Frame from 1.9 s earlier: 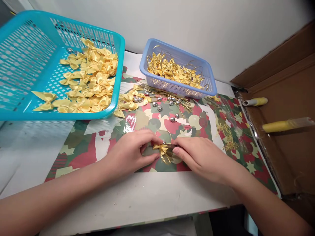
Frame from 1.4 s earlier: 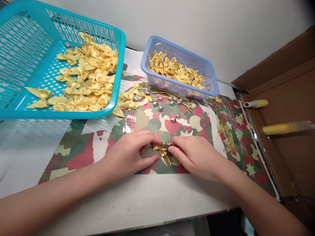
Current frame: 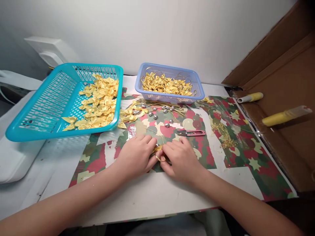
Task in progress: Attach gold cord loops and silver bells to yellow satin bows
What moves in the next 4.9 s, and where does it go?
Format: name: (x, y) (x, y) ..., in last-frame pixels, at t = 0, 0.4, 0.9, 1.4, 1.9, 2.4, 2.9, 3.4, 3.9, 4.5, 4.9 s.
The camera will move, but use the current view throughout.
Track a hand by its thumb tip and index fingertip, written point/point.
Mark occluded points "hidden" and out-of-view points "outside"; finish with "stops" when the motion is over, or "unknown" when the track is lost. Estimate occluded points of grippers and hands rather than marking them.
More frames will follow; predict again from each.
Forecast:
yellow satin bow with gold loop and bell: (158, 150) (160, 148) (160, 146) (161, 147) (161, 149) (159, 153) (157, 145) (161, 143) (161, 144) (161, 146) (160, 147)
left hand: (159, 150)/(152, 151) (157, 149)/(151, 155) (154, 148)/(149, 157) (157, 151)/(152, 157) (156, 151)/(153, 158) (161, 153)/(160, 147) (160, 150)/(157, 143) (159, 147)/(157, 148) (156, 148)/(158, 150) (157, 148)/(155, 152) (158, 146)/(153, 156)
right hand: (163, 156)/(166, 160) (165, 149)/(168, 158) (166, 151)/(168, 155) (165, 151)/(166, 157) (166, 152)/(170, 160) (165, 151)/(166, 156) (164, 149)/(164, 152) (168, 146)/(165, 152) (164, 146)/(165, 150) (166, 147)/(172, 157) (165, 149)/(169, 157)

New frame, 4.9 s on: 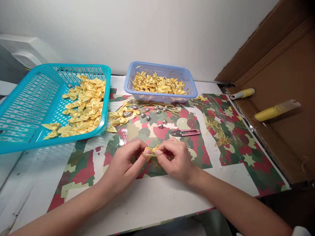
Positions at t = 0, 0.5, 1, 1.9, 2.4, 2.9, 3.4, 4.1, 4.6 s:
yellow satin bow with gold loop and bell: (153, 151) (151, 149) (149, 147) (151, 148) (152, 149) (151, 148) (150, 145) hidden hidden
pink thread snips with black blades: (186, 133) (184, 133) (170, 152) (168, 151) (168, 151) (171, 148) (187, 124) (186, 129) (197, 131)
left hand: (150, 150)/(146, 160) (147, 146)/(142, 153) (149, 148)/(144, 151) (149, 151)/(146, 152) (150, 152)/(147, 154) (150, 151)/(144, 154) (148, 144)/(144, 148) (122, 136)/(126, 134) (120, 161)/(122, 162)
right hand: (158, 152)/(163, 161) (178, 138)/(182, 130) (169, 154)/(170, 153) (165, 154)/(168, 153) (165, 152)/(167, 153) (168, 149)/(171, 150) (187, 124)/(187, 128) (180, 129)/(181, 128) (140, 130)/(141, 135)

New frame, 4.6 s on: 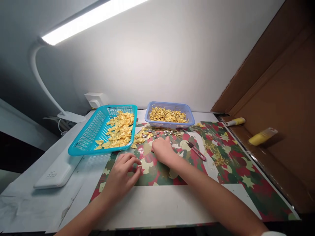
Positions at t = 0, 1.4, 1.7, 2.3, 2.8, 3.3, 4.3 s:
thin gold cord: (148, 159) (164, 146) (165, 153) (168, 156) (165, 154) (165, 156) (164, 158)
left hand: (140, 167)/(141, 168) (161, 141)/(161, 148) (166, 150)/(167, 152) (169, 157)/(169, 163) (165, 152)/(165, 159) (163, 152)/(161, 160) (162, 157)/(157, 164)
right hand: (153, 148)/(153, 151) (169, 152)/(169, 155) (169, 154)/(169, 157) (169, 151)/(169, 152) (166, 154)/(169, 157) (166, 155)/(169, 158) (166, 156)/(169, 160)

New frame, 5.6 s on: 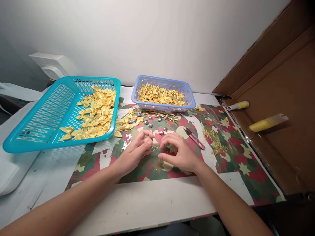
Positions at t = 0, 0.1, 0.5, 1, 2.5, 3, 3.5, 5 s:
left hand: (153, 139)/(153, 139) (152, 138)/(154, 140) (152, 138)/(154, 139) (153, 137)/(153, 139) (157, 151)/(155, 155) (159, 140)/(156, 148) (156, 136)/(152, 142) (157, 141)/(158, 153)
right hand: (160, 153)/(163, 152) (162, 149)/(165, 148) (160, 148)/(161, 151) (160, 147)/(162, 145) (160, 142)/(161, 150) (156, 148)/(156, 155) (155, 150)/(155, 157) (160, 146)/(161, 153)

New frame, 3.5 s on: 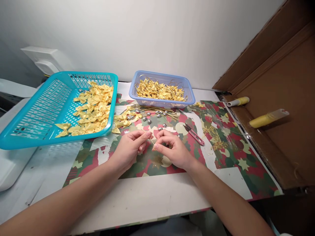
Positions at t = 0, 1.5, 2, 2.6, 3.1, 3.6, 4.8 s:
left hand: (154, 131)/(151, 138) (155, 137)/(157, 149) (157, 138)/(154, 145) (156, 136)/(153, 142) (155, 135)/(152, 142) (156, 136)/(154, 140) (157, 134)/(154, 139)
right hand: (153, 146)/(154, 153) (158, 142)/(160, 149) (155, 146)/(156, 154) (155, 148)/(156, 155) (157, 144)/(154, 149) (151, 143)/(152, 148) (155, 148)/(157, 152)

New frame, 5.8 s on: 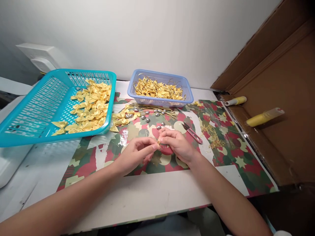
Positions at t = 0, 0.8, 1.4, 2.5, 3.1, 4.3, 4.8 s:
thin gold cord: (158, 143) (151, 144) (151, 145) (149, 143) (147, 142) (157, 146) (147, 138)
left hand: (159, 144)/(159, 151) (153, 132)/(152, 139) (155, 131)/(153, 138) (150, 125)/(149, 131) (147, 123)/(145, 129) (154, 144)/(144, 156) (147, 132)/(143, 146)
right hand: (159, 140)/(161, 145) (153, 149)/(156, 152) (153, 152)/(154, 155) (152, 154)/(155, 157) (153, 155)/(155, 157) (163, 146)/(162, 148) (182, 133)/(189, 130)

